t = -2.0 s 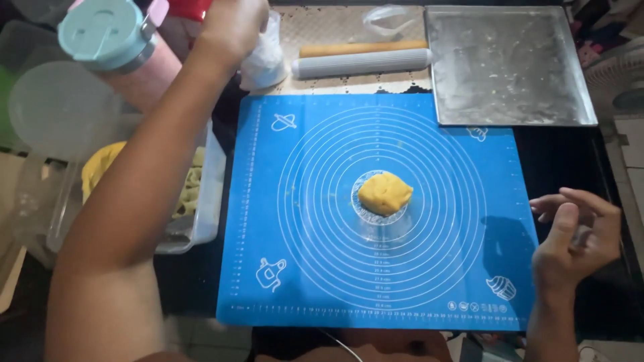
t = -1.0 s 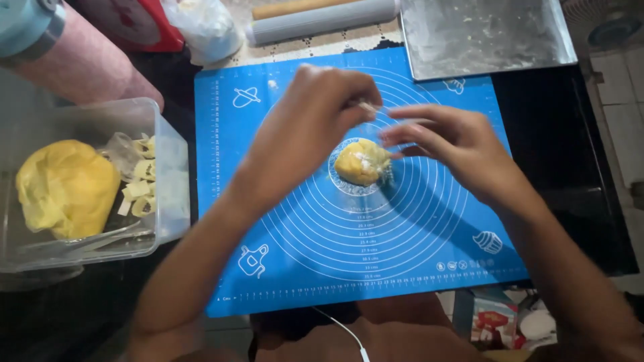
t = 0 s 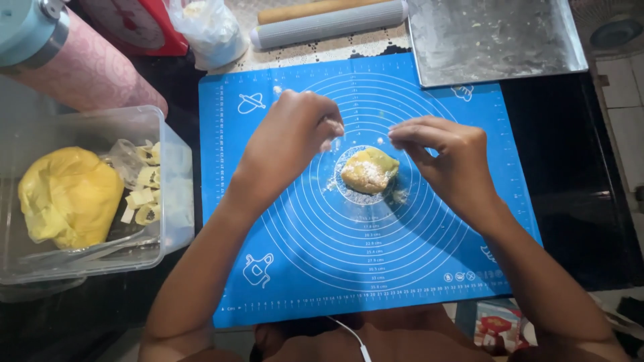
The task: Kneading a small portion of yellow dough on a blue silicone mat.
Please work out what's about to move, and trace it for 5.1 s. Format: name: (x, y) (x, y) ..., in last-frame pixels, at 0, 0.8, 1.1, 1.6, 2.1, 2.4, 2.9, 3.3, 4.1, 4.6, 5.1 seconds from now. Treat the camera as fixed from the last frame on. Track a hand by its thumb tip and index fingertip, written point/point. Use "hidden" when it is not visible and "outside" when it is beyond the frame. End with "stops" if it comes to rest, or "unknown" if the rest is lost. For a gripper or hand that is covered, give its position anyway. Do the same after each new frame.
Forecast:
small portion of yellow dough: (369, 171) (369, 171) (369, 171) (369, 171) (389, 170) (381, 161) (379, 152) (347, 171) (339, 136) (333, 125) (371, 161)
left hand: (335, 134)/(344, 129) (383, 134)/(369, 92) (361, 126)/(344, 84) (408, 176)/(396, 129) (400, 175)/(386, 158) (392, 158)/(384, 145) (387, 184)/(375, 139) (292, 159)/(314, 120) (300, 149)/(315, 116) (311, 138)/(325, 107) (372, 229)/(368, 188)
right hand: (397, 137)/(384, 142) (385, 132)/(360, 103) (402, 94)/(382, 58) (430, 88)/(416, 70) (430, 91)/(413, 82) (431, 92)/(417, 82) (396, 109)/(381, 101) (339, 196)/(329, 169) (324, 158)/(339, 139) (361, 142)/(346, 117) (373, 229)/(367, 183)

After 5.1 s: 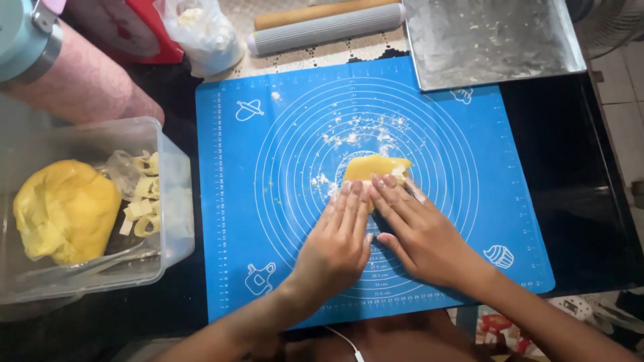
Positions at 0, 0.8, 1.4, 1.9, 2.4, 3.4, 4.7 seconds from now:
small portion of yellow dough: (374, 173) (368, 172) (373, 172) (369, 149) (371, 164) (365, 148) (364, 150)
left hand: (375, 236)/(369, 194) (368, 148)/(370, 132) (376, 239)/(368, 189) (377, 224)/(360, 165) (374, 155)/(373, 134) (364, 195)/(365, 167) (373, 198)/(362, 146)
right hand: (376, 236)/(369, 190) (397, 131)/(373, 125) (382, 232)/(366, 191) (368, 193)/(361, 169) (411, 143)/(385, 146) (375, 193)/(371, 175) (369, 167)/(363, 151)

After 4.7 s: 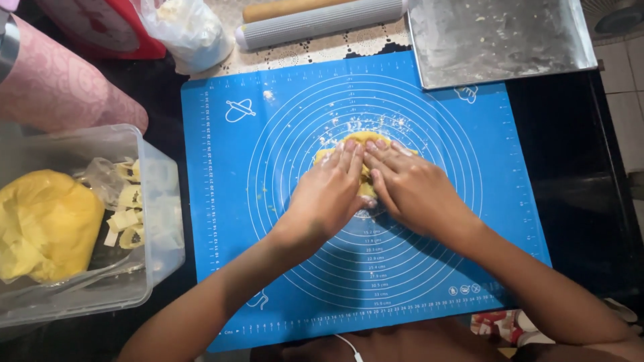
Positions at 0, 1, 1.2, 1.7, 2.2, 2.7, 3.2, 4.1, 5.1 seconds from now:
small portion of yellow dough: (364, 159) (358, 167) (363, 162) (364, 167) (364, 169) (364, 162) (362, 172) (360, 170) (361, 175)
left hand: (372, 203)/(361, 149) (381, 176)/(369, 165) (377, 183)/(360, 171) (374, 181)/(360, 170) (362, 258)/(355, 207) (355, 238)/(352, 188) (351, 217)/(354, 202) (365, 215)/(357, 169) (352, 162)/(355, 134)
right hand: (369, 174)/(362, 155) (384, 176)/(365, 168) (380, 184)/(367, 172) (380, 181)/(369, 173) (374, 240)/(360, 200) (363, 231)/(356, 188) (403, 209)/(379, 187) (407, 211)/(368, 180) (399, 155)/(369, 141)

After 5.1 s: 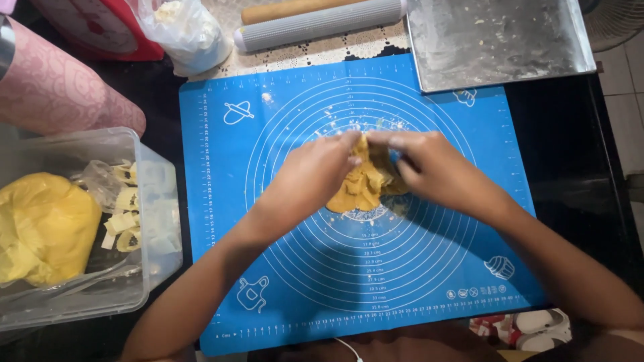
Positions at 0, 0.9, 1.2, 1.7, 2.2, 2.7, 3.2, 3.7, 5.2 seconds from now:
small portion of yellow dough: (362, 179) (366, 161) (363, 171) (360, 165) (362, 171) (361, 169) (358, 164) (358, 162) (349, 176)
left hand: (354, 166)/(357, 138) (368, 205)/(357, 153) (350, 207)/(349, 178) (369, 225)/(363, 186) (361, 261)/(356, 219) (371, 260)/(358, 203) (376, 232)/(358, 184) (362, 226)/(359, 200) (308, 169)/(327, 142)
right hand: (400, 160)/(371, 146) (403, 185)/(373, 165) (424, 186)/(392, 171) (397, 218)/(368, 188) (420, 237)/(388, 207) (375, 249)/(370, 198) (368, 218)/(364, 178) (375, 212)/(367, 196) (378, 148)/(357, 139)

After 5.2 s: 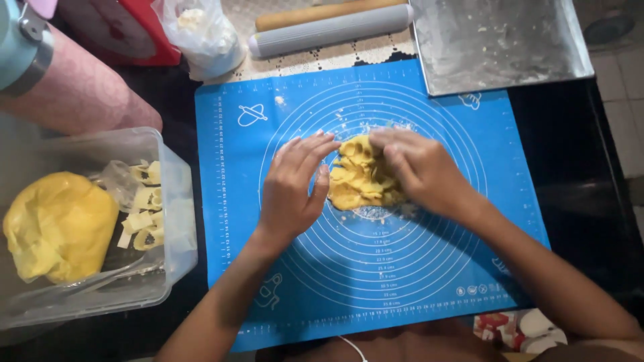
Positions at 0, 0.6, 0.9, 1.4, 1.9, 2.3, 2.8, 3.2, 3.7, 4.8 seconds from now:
left hand: (324, 168)/(343, 142) (332, 167)/(342, 139) (335, 167)/(342, 139) (277, 78)/(283, 68) (268, 77)/(274, 72) (280, 84)/(274, 75) (278, 80)/(272, 74) (254, 82)/(265, 56) (362, 186)/(362, 156) (374, 199)/(376, 171)
right hand: (391, 148)/(370, 140) (373, 181)/(366, 164) (395, 159)/(376, 163) (395, 166)/(374, 139) (382, 162)/(359, 131) (392, 184)/(364, 152) (389, 195)/(363, 161) (367, 196)/(351, 162) (397, 191)/(378, 176) (399, 178)/(387, 168)

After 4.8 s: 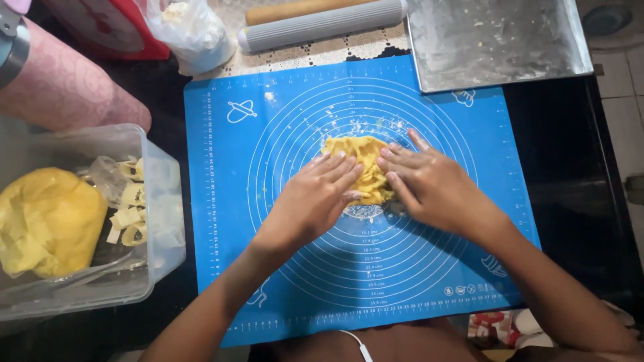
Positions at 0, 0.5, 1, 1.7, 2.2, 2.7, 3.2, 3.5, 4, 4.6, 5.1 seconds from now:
left hand: (361, 197)/(364, 169) (374, 226)/(377, 194) (369, 222)/(374, 187) (344, 235)/(351, 204) (335, 196)/(343, 175) (324, 188)/(336, 168) (330, 192)/(337, 175) (337, 202)/(344, 186) (326, 193)/(324, 186) (344, 220)/(340, 209) (335, 198)/(343, 178)
right hand: (386, 176)/(375, 166) (400, 201)/(382, 185) (419, 182)/(394, 181) (420, 212)/(392, 206) (413, 201)/(393, 193) (380, 174)/(379, 161) (376, 217)/(362, 187) (389, 206)/(368, 186) (396, 244)/(383, 215) (367, 211)/(351, 171) (395, 203)/(380, 178)

